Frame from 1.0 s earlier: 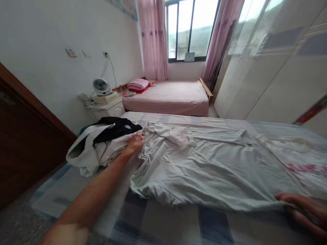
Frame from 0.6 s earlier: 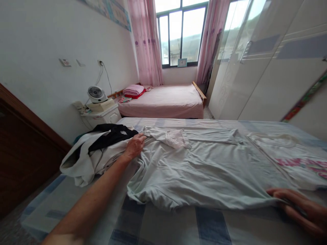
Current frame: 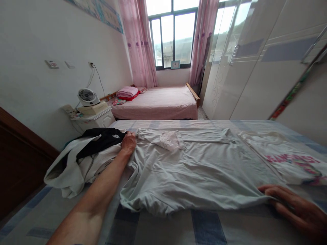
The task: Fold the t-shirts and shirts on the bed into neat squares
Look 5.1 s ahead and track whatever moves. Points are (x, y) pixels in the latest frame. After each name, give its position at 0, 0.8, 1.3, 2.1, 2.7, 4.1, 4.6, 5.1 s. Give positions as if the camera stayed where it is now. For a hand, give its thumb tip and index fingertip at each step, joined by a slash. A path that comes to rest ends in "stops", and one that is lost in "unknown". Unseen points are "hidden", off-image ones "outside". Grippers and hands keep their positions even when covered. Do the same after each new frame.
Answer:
pale grey t-shirt with black script lettering: (190, 170) (190, 160) (185, 147) (184, 145) (184, 144) (189, 146) (185, 144) (187, 142)
left hand: (135, 138)/(137, 135) (133, 165)/(136, 164) (147, 138)/(143, 140) (140, 145)/(139, 148) (142, 135)/(142, 132) (140, 137)/(143, 133) (136, 156)/(136, 149) (125, 151)/(131, 146)
right hand: (273, 205)/(262, 196) (269, 171)/(264, 170) (235, 139)/(238, 138) (248, 150)/(244, 145) (236, 133)/(235, 132) (217, 143)/(218, 136) (216, 144)/(214, 138) (204, 154)/(201, 144)

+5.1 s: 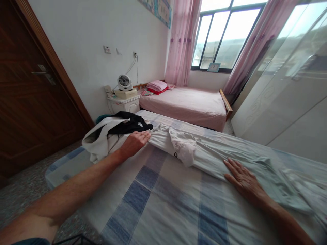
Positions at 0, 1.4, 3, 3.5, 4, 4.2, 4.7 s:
left hand: (145, 141)/(151, 138) (183, 115)/(181, 124) unknown
right hand: (226, 176)/(224, 163) (225, 174)/(223, 162) (202, 139)/(202, 138) (208, 139)/(208, 136) (210, 145)/(208, 140) (197, 150)/(196, 146) (198, 148)/(194, 149)

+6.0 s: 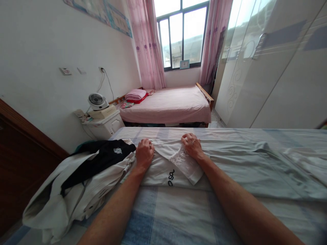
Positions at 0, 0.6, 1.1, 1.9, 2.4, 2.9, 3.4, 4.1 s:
left hand: (152, 144)/(154, 143) (163, 151)/(159, 143) (163, 152)/(158, 143) (162, 152)/(158, 144) (162, 152)/(158, 143) (162, 152)/(159, 144) (164, 151)/(159, 143) (141, 167)/(138, 169)
right hand: (183, 137)/(182, 138) (177, 146)/(181, 139) (225, 147)/(225, 140) (245, 147)/(240, 140) (250, 141)/(247, 141) (253, 136)/(252, 138) (241, 140)/(240, 131) (205, 170)/(201, 159)

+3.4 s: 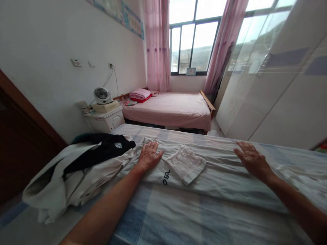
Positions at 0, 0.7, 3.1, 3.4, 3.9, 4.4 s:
pale grey t-shirt with black script lettering: (207, 171) (207, 173) (261, 186) (257, 182) (250, 182) (279, 173)
left hand: (162, 152)/(158, 144) (138, 164)/(135, 166) (230, 156)/(230, 154) (203, 159)/(201, 157) (217, 148)/(214, 148) (228, 131)/(230, 128)
right hand: (236, 151)/(236, 143) (199, 175)/(196, 164) (246, 240)/(233, 229) (254, 214)/(246, 216) (249, 215)/(241, 213) (308, 198)/(300, 188)

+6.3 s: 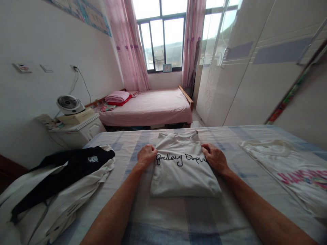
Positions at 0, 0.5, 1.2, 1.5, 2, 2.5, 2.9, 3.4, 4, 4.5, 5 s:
pale grey t-shirt with black script lettering: (182, 165) (182, 165) (179, 160) (177, 162) (178, 165) (178, 165) (176, 167) (175, 167) (176, 162) (182, 161) (181, 159)
left hand: (154, 150)/(155, 152) (160, 150)/(161, 146) (178, 171)/(171, 157) (170, 152)/(168, 146) (159, 133)/(158, 139) (156, 133)/(158, 135) (169, 133)/(170, 129) (180, 141)/(183, 139) (166, 162)/(165, 153) (171, 152)/(169, 146) (169, 197)/(169, 173)
right hand: (204, 149)/(201, 147) (204, 148)/(201, 145) (186, 163)/(189, 151) (180, 153)/(181, 143) (177, 157)/(178, 147) (178, 157)/(178, 147) (177, 157)/(178, 147) (177, 156)/(178, 147) (178, 156)/(179, 147) (188, 142)/(190, 136) (207, 166)/(207, 155)

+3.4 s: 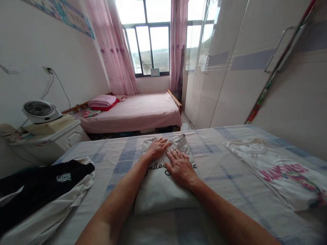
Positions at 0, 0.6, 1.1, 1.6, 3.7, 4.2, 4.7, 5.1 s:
pale grey t-shirt with black script lettering: (166, 174) (167, 169) (172, 167) (171, 165) (266, 101) (271, 163) (273, 167) (270, 164)
left hand: (169, 146)/(172, 144) (154, 171)/(154, 161) (159, 160)/(158, 152) (157, 213)/(157, 184) (151, 189)/(150, 177) stops
right hand: (166, 164)/(167, 153) (167, 163)/(168, 153) (177, 147)/(179, 140) (197, 171)/(196, 160) (302, 100)/(303, 88) (325, 187)/(326, 185) outside/(322, 199) (208, 186)/(203, 172)

